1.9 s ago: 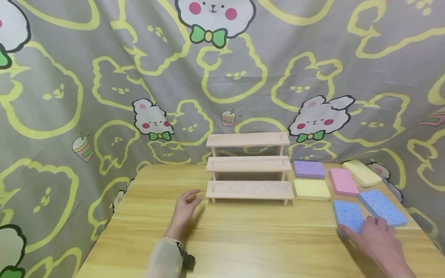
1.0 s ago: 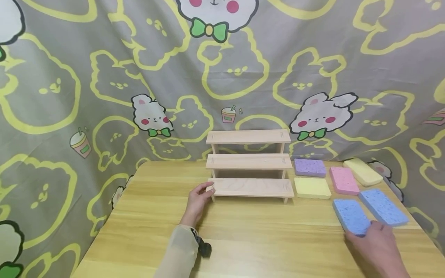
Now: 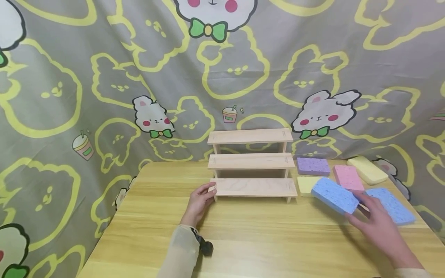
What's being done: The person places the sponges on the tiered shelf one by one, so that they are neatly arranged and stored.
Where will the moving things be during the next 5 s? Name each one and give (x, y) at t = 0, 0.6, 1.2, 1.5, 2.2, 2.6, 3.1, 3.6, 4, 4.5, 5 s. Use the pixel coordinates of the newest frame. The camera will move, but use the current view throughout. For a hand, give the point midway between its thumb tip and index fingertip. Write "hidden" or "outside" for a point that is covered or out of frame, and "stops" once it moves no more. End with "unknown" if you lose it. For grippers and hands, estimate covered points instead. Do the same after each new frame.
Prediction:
blue sponge: (335, 195) (322, 183) (307, 173) (300, 172) (287, 164) (278, 163) (271, 158) (262, 152) (254, 146) (249, 140) (243, 134)
right hand: (350, 203) (338, 190) (324, 179) (318, 176) (303, 168) (295, 166) (287, 161) (276, 152) (269, 146) (262, 139) (256, 133)

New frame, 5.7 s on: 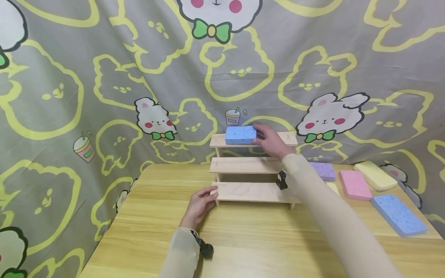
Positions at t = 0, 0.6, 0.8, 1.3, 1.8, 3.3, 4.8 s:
yellow sponge: (332, 188) (332, 188) (332, 188) (332, 188) (332, 188) (332, 188) (321, 192)
right hand: (254, 132) (256, 136) (259, 137) (273, 142) (295, 150) (334, 189) (332, 194)

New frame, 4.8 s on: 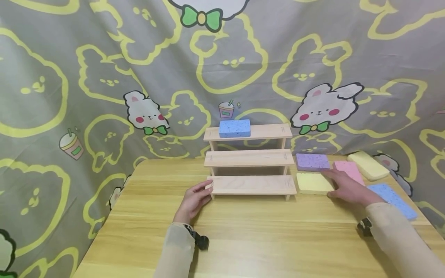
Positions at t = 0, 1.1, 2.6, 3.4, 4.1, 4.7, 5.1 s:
yellow sponge: (315, 183) (316, 179) (322, 160) (300, 145) (284, 137) (278, 130) (274, 127)
right hand: (326, 184) (328, 182) (337, 163) (314, 148) (297, 138) (290, 130) (286, 127)

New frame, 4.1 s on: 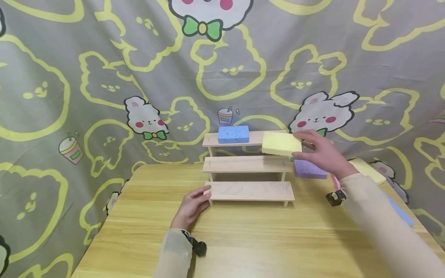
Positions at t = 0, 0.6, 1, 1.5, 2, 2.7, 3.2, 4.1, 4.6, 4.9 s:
yellow sponge: (282, 144) (275, 137) (272, 133) stops
right hand: (295, 145) (288, 136) (284, 133) (284, 131) (289, 133) (305, 147) (313, 154) (321, 164) stops

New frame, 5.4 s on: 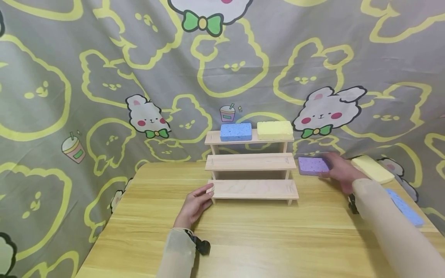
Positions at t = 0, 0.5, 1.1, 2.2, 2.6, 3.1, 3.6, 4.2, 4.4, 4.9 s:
purple sponge: (314, 166) (315, 166) (317, 164) (326, 168) (328, 171) (329, 172) (322, 170) (307, 168) (299, 167) (281, 164)
right hand: (322, 166) (325, 167) (328, 166) (339, 171) (341, 173) (342, 176) (336, 173) (319, 169) (312, 168) (292, 165)

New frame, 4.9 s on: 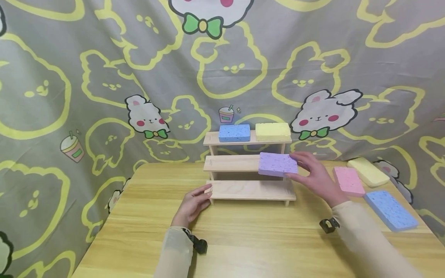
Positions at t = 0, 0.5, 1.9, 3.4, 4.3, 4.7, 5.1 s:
purple sponge: (278, 164) (263, 163) (232, 161) stops
right hand: (290, 166) (276, 165) (242, 160) (271, 164) (309, 173) (329, 179) (356, 183)

